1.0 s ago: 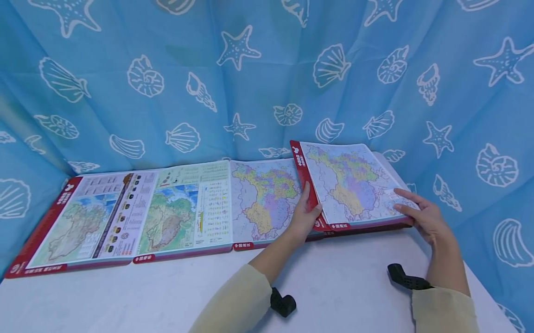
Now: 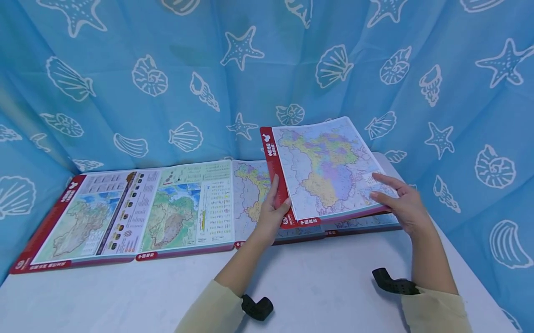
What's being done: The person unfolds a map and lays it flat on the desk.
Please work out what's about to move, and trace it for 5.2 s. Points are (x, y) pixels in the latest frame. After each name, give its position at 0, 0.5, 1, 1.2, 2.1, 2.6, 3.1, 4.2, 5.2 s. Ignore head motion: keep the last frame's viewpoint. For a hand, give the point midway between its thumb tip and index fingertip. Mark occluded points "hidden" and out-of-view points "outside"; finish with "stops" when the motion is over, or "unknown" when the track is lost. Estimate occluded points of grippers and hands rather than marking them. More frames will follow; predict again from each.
red-edged folding map of China: (323, 171) (306, 171) (287, 173) (280, 176) (267, 178) (267, 176) (268, 179) (267, 184) (253, 178)
left hand: (288, 185) (271, 186) (252, 190) (246, 193) (228, 202) (221, 205) (211, 207) (179, 205) (124, 210)
right hand: (372, 180) (355, 181) (337, 185) (331, 188) (323, 189) (330, 185) (341, 181) (365, 174) (371, 174)

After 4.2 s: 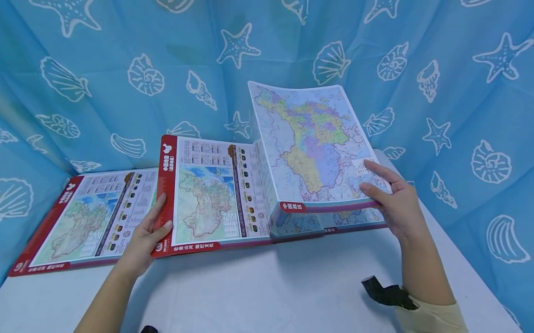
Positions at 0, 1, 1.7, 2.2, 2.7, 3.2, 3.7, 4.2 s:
red-edged folding map of China: (265, 182) (251, 177) (239, 185) (239, 189) (241, 193) (235, 201) (226, 203) (219, 204)
left hand: (177, 205) (122, 210) (107, 216) (109, 217) (108, 224) (96, 227) (80, 226) (72, 228)
right hand: (363, 171) (369, 171) (360, 175) (358, 178) (358, 183) (354, 186) (347, 188) (340, 190)

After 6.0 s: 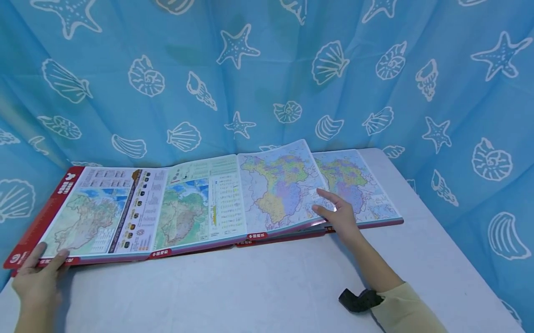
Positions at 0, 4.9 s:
right hand: (317, 196) (374, 198)

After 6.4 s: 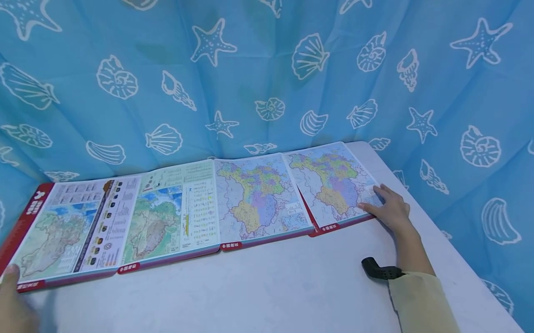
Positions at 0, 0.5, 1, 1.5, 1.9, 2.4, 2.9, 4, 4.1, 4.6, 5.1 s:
left hand: (8, 266) (58, 234) (102, 209) (167, 200) (202, 200) (232, 198) (266, 198) (310, 195) (311, 196) (318, 198) (320, 198)

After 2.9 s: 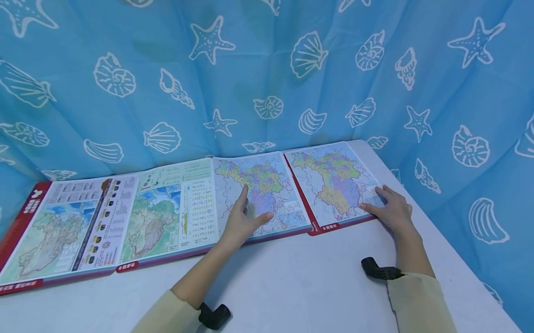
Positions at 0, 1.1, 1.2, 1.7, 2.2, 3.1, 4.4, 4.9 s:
red-edged folding map of China: (332, 185) (332, 185) (332, 185) (333, 184) (339, 183) (344, 182) (349, 184) (349, 183)
left hand: (265, 197) (309, 194) (310, 194) (317, 197) (319, 196) (322, 198) (329, 209) (330, 208)
right hand: (369, 193) (368, 194) (368, 194) (371, 191) (386, 185) (389, 188) (392, 188) (393, 188)

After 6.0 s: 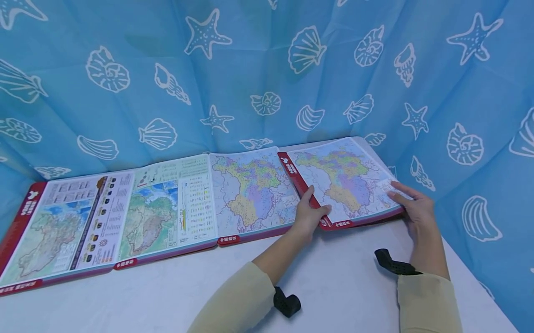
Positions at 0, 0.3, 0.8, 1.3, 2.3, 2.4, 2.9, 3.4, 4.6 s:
red-edged folding map of China: (340, 181) (340, 181) (337, 179) (329, 169) (294, 161) (289, 161) (267, 165) (245, 170) (224, 177)
left hand: (323, 194) (319, 194) (311, 190) (300, 182) (257, 178) (253, 180) (231, 183) (208, 187) (181, 202)
right hand: (388, 184) (387, 184) (377, 188) (375, 179) (345, 169) (342, 169) (321, 174) (301, 178) (282, 180)

